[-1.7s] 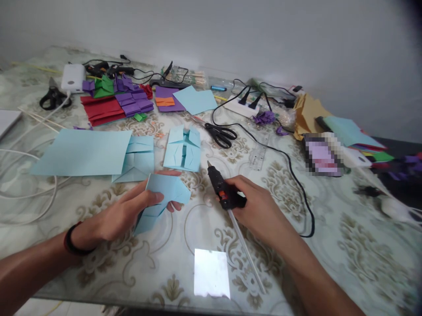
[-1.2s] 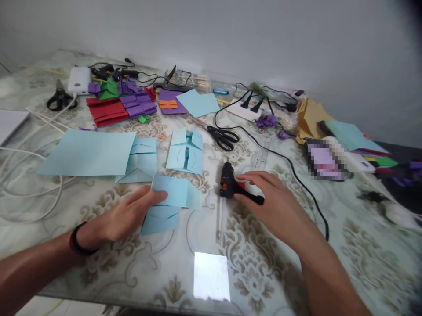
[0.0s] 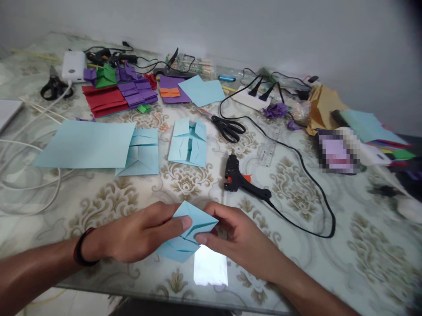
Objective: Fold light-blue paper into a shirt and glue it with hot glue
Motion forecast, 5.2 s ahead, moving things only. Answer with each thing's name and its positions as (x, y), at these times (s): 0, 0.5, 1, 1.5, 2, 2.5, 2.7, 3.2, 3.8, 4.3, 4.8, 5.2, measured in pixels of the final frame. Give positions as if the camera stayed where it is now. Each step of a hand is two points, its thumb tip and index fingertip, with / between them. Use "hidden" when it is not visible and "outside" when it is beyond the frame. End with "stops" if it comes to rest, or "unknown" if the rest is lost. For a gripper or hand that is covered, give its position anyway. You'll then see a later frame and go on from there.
light-blue folded paper: (188, 231) (188, 231) (183, 232) (178, 229) (182, 232) (196, 251) (196, 250) (200, 262) (195, 234) (199, 245) (199, 233) (199, 233)
left hand: (192, 219)/(185, 238) (192, 229)/(175, 241) (192, 228)/(176, 240) (192, 220)/(179, 231) (189, 222)/(166, 229) (190, 226)/(174, 236) (193, 224)/(180, 240) (197, 231)/(187, 245) (188, 210)/(176, 223) (195, 228)/(183, 245) (190, 221)/(173, 232) (193, 230)/(187, 238)
right hand: (193, 235)/(205, 235) (194, 233)/(204, 237) (196, 228)/(209, 237) (198, 224)/(208, 233) (198, 220)/(210, 227) (195, 225)/(204, 233) (197, 226)/(205, 234) (199, 238)/(203, 237) (204, 225)/(211, 230) (201, 232)/(210, 242) (198, 228)/(209, 234) (194, 232)/(216, 240)

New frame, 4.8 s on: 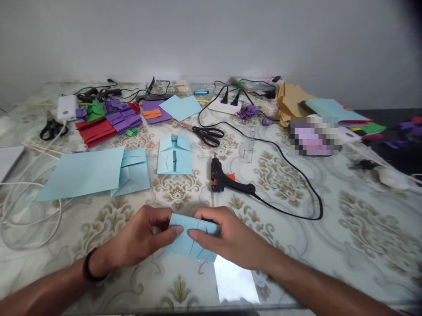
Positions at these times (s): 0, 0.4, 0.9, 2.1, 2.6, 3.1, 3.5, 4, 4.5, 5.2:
light-blue folded paper: (191, 237) (192, 238) (191, 236) (186, 246) (181, 238) (177, 242) (179, 241) (182, 231) (175, 222) (177, 221)
left hand: (182, 227)/(168, 241) (185, 235)/(183, 245) (186, 235)/(181, 246) (186, 233)/(174, 246) (186, 238)/(180, 239) (185, 236)/(169, 248) (184, 238)/(167, 246) (183, 228)/(178, 238) unknown
right hand: (190, 232)/(201, 236) (188, 238)/(208, 242) (189, 237)/(205, 241) (183, 235)/(200, 247) (186, 238)/(201, 254) (187, 234)/(203, 247) (191, 222)/(200, 233) (192, 220)/(208, 234) (191, 235)/(180, 214) (192, 228)/(187, 218)

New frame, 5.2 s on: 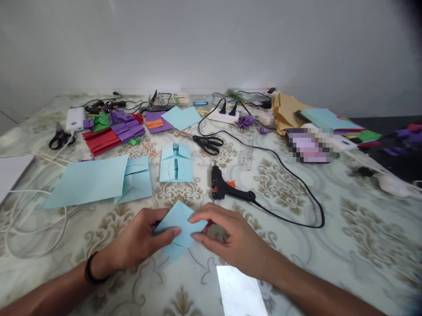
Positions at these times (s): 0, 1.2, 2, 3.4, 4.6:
left hand: (181, 228)/(176, 236) (174, 244)/(185, 213) (170, 239)/(186, 212) (174, 237)/(183, 218) (172, 242)/(189, 234)
right hand: (195, 235)/(189, 226) (194, 250)/(180, 216) (195, 244)/(182, 214) (195, 237)/(188, 226) (200, 243)/(184, 230)

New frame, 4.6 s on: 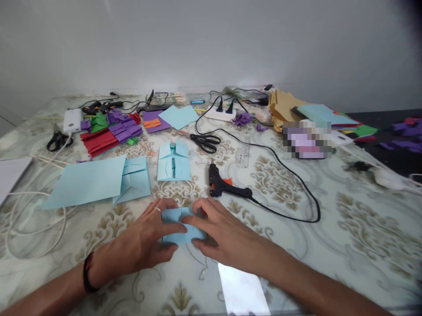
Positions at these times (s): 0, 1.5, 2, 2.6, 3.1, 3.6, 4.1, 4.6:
light-blue folded paper: (182, 226) (181, 226) (181, 224) (185, 216) (192, 229) (191, 231) (193, 232) (194, 239)
left hand: (170, 239)/(187, 232) (169, 243)/(179, 227) (172, 237)/(172, 221) (172, 228)/(167, 216) (175, 243)/(179, 237) (177, 243)/(183, 243) (176, 244)/(182, 243) (183, 268)/(185, 248)
right hand: (198, 240)/(182, 228) (193, 235)/(187, 231) (195, 227)/(198, 231) (206, 209)/(211, 222) (199, 223)/(211, 234) (201, 220)/(197, 224) (199, 225)/(199, 226) (201, 222)/(201, 230)

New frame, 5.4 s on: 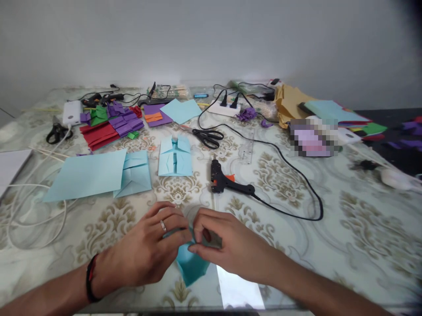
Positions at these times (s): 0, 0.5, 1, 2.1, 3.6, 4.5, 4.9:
light-blue folded paper: (192, 258) (188, 259) (186, 264) (185, 252) (183, 227) (180, 226) (179, 227)
black hot glue gun: (225, 182) (225, 182) (225, 182) (225, 182) (225, 182) (224, 182) (244, 192)
left hand: (177, 237)/(192, 241) (179, 238)/(186, 245) (184, 242)/(184, 253) (176, 233)/(183, 240) (165, 215)/(163, 228) (173, 213)/(163, 209) (174, 213)/(176, 198)
right hand: (192, 244)/(199, 244) (191, 241)/(190, 245) (191, 245)/(191, 252) (233, 179)/(232, 181) (191, 242)/(186, 201) (232, 189)/(224, 177) (227, 194)/(231, 199)

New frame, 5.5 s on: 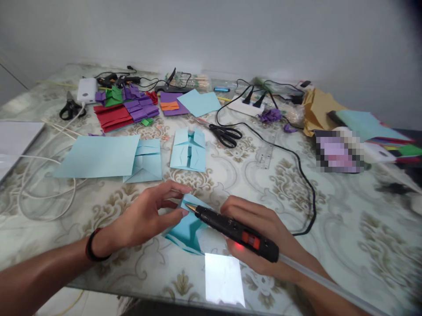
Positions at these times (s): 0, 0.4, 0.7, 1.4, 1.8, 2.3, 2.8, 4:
black hot glue gun: (236, 233) (236, 232) (236, 232) (235, 233) (233, 231) (234, 216) (241, 206) (232, 184)
left hand: (187, 210)/(193, 193) (186, 211)/(193, 195) (186, 212)/(193, 196) (185, 212)/(192, 197) (183, 211)/(192, 200) (182, 209)/(191, 201) (182, 209)/(188, 198) (182, 211)/(187, 202)
right hand: (227, 236)/(229, 235) (226, 234)/(234, 237) (227, 234)/(236, 237) (224, 232)/(236, 236) (224, 232)/(235, 236) (218, 218)/(228, 231) (225, 213)/(227, 231) (202, 237)/(197, 208)

